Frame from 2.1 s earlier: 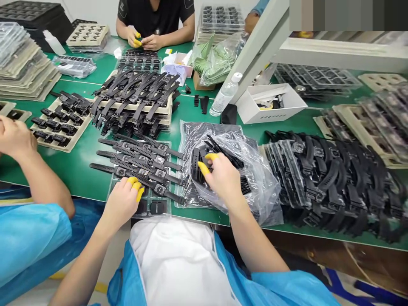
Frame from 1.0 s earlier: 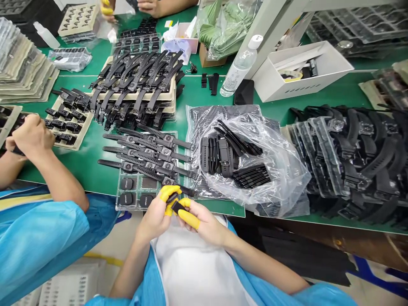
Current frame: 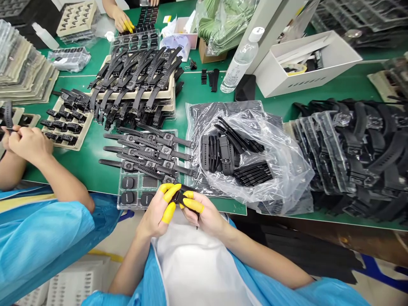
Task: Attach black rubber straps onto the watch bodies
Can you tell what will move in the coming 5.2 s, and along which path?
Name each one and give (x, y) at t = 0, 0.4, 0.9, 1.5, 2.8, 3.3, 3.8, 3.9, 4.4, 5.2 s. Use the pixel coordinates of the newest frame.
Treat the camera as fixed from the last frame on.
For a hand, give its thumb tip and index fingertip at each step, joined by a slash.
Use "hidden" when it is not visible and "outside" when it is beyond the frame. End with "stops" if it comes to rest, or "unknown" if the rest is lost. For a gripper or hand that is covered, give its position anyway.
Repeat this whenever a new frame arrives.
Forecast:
black square watch body: (177, 196) (174, 197) (156, 193) (177, 201) (165, 201) (148, 183) stops
black square watch body: (128, 182) (128, 182) (128, 182) (128, 182) (128, 182) hidden hidden hidden hidden (167, 194)
long black rubber strap: (190, 207) (189, 206) (173, 202) hidden (151, 205) (130, 182) (115, 169) (119, 169) stops
black rubber buckle strap: hidden hidden hidden (185, 206) (184, 199) (167, 183) (173, 187) (180, 187) stops
left hand: (172, 204)/(181, 186) (173, 204)/(179, 187) (154, 194)/(154, 188) (171, 205)/(185, 191) (146, 201)/(158, 186) (128, 183)/(137, 182) (131, 176)/(132, 174) (127, 181)/(129, 180) (126, 191)/(129, 186) (169, 198)/(171, 187)
right hand: (184, 198)/(185, 208) (184, 199)/(183, 207) (178, 204)/(179, 213) (177, 209)/(181, 213) (180, 204)/(179, 203) (172, 189)/(171, 187) (181, 176)/(181, 174) (196, 157)/(195, 151) (204, 145)/(205, 140) (191, 192)/(185, 208)

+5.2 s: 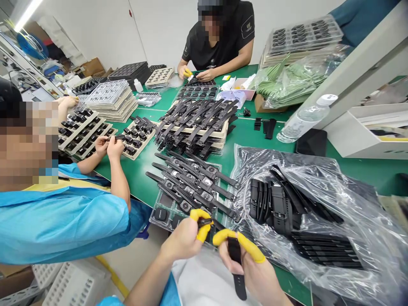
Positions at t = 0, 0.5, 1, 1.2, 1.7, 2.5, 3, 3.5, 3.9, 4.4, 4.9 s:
black square watch body: (205, 223) (215, 236) (215, 235) (216, 235) (214, 238) (214, 239) (215, 237) (218, 238) (218, 236) (212, 231) (169, 200)
long black rubber strap: (237, 268) (228, 261) (229, 260) (229, 258) (232, 264) (233, 265) (230, 264) (230, 255) (233, 260) (234, 258) (186, 223)
left hand: (206, 228)/(210, 218) (206, 240)/(224, 231) (207, 240)/(223, 230) (211, 242)/(224, 228) (209, 245)/(219, 238) (206, 246)/(218, 239) (210, 245)/(222, 234) (207, 244)/(224, 233) (209, 244)/(223, 229) (210, 241)/(215, 227) (174, 201)/(170, 197)
right hand: (236, 232)/(223, 247) (216, 240)/(213, 252) (220, 238)/(215, 249) (223, 237)/(219, 248) (220, 236)/(217, 246) (218, 236)/(216, 246) (218, 240)/(214, 248) (222, 241)/(221, 249) (222, 237)/(221, 246) (225, 237)/(219, 242) (213, 245)/(215, 252)

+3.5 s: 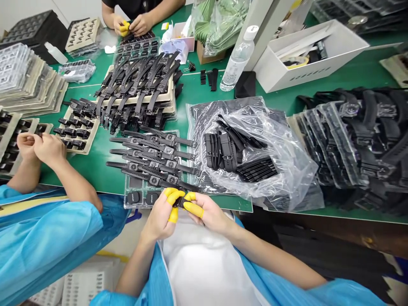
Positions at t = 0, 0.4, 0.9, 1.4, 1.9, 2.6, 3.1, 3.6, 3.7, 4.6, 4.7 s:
black square watch body: (179, 201) (180, 199) (174, 198) (124, 189) (178, 198) (171, 197) (179, 198) (181, 201) (182, 201) (136, 186) (137, 185)
long black rubber strap: (193, 209) (196, 213) (196, 210) (151, 202) (181, 214) (179, 212) (183, 213) (156, 199) (151, 197) (117, 179) (117, 180)
black rubber buckle strap: hidden hidden hidden (183, 209) (187, 205) (189, 198) (191, 204) (175, 198) (172, 197) (152, 188) (151, 188)
left hand: (175, 209)/(186, 193) (178, 208)/(185, 190) (178, 205)/(179, 192) (132, 187)/(130, 184) (171, 203)/(184, 187) (170, 200)/(178, 187) (174, 203)/(184, 188) (180, 207)/(186, 190) (180, 209)/(187, 191) (116, 185)/(124, 185) (117, 184)/(124, 183)
right hand: (183, 202)/(187, 208) (183, 198)/(186, 206) (186, 197)/(185, 203) (178, 209)/(184, 212) (180, 203)/(185, 209) (184, 196)/(187, 202) (183, 200)/(186, 205) (182, 201)/(184, 205) (181, 201)/(183, 207) (156, 192)/(152, 191) (157, 193)/(153, 191)

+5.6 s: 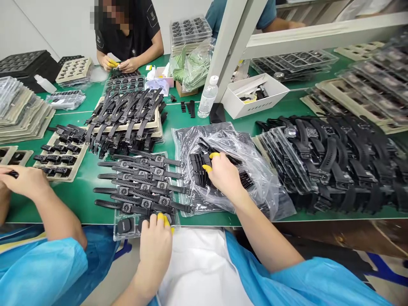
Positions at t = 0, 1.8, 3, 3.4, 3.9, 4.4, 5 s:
black square watch body: (162, 223) (175, 217) (182, 222) (182, 227) (180, 229) stops
long black rubber strap: hidden (191, 227) (196, 237) (199, 240) (199, 243) (196, 247) (195, 244)
left hand: (165, 227)/(165, 223) (172, 224)/(177, 210) (177, 230)/(183, 212) (178, 235)/(184, 217) (177, 239)/(184, 224) stops
right hand: (208, 166)/(210, 161) (184, 218)/(181, 224) (186, 225)/(188, 231) (185, 226)/(189, 234) (183, 227)/(187, 236) (181, 232)/(184, 240) (182, 227)/(183, 238)

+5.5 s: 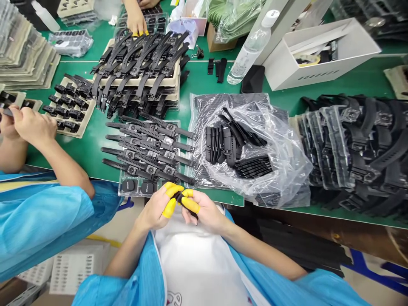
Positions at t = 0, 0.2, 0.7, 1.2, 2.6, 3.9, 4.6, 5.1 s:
black square watch body: (177, 196) (178, 196) (178, 197) (169, 196) (175, 194) (180, 194) (165, 191) (167, 186)
long black rubber strap: (191, 210) (192, 210) (191, 212) (190, 210) (176, 212) hidden (148, 189) (149, 179)
black rubber buckle strap: hidden hidden hidden hidden (187, 203) (186, 199) (179, 194) (187, 194)
left hand: (173, 203)/(184, 188) (175, 203)/(184, 187) (175, 204)/(183, 191) (173, 202)/(176, 188) (171, 201)/(181, 185) (178, 204)/(185, 190) (141, 188)/(150, 187) (141, 183)/(144, 181)
right hand: (182, 197)/(181, 203) (184, 194)/(182, 203) (181, 195)/(180, 203) (182, 196)/(180, 200) (177, 193)/(179, 199) (179, 194)/(180, 201) (188, 196)/(185, 198) (204, 177)/(204, 174)

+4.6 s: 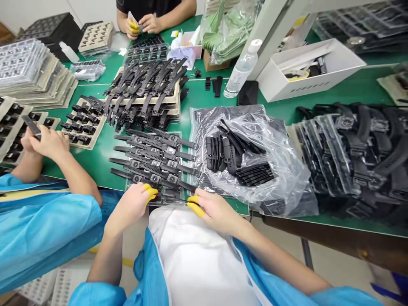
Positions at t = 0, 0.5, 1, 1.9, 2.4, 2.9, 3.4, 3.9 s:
black square watch body: hidden hidden hidden (176, 193) (177, 195) (180, 196) (166, 198) (175, 195)
long black rubber strap: (153, 196) (154, 187) (153, 184) hidden hidden hidden hidden hidden
left hand: (146, 196)/(155, 194) (146, 191)/(149, 188) (148, 196)/(149, 197) (171, 200)/(184, 187) (173, 199)/(182, 186) (176, 204)/(185, 189) (164, 202)/(163, 195) (170, 200)/(178, 187)
right hand: (191, 203)/(189, 205) (206, 184)/(206, 181) (226, 152)/(226, 149) (178, 204)/(180, 209) (184, 198)/(183, 204) (185, 197)/(185, 204) (179, 204)/(180, 210) (178, 204)/(182, 210)

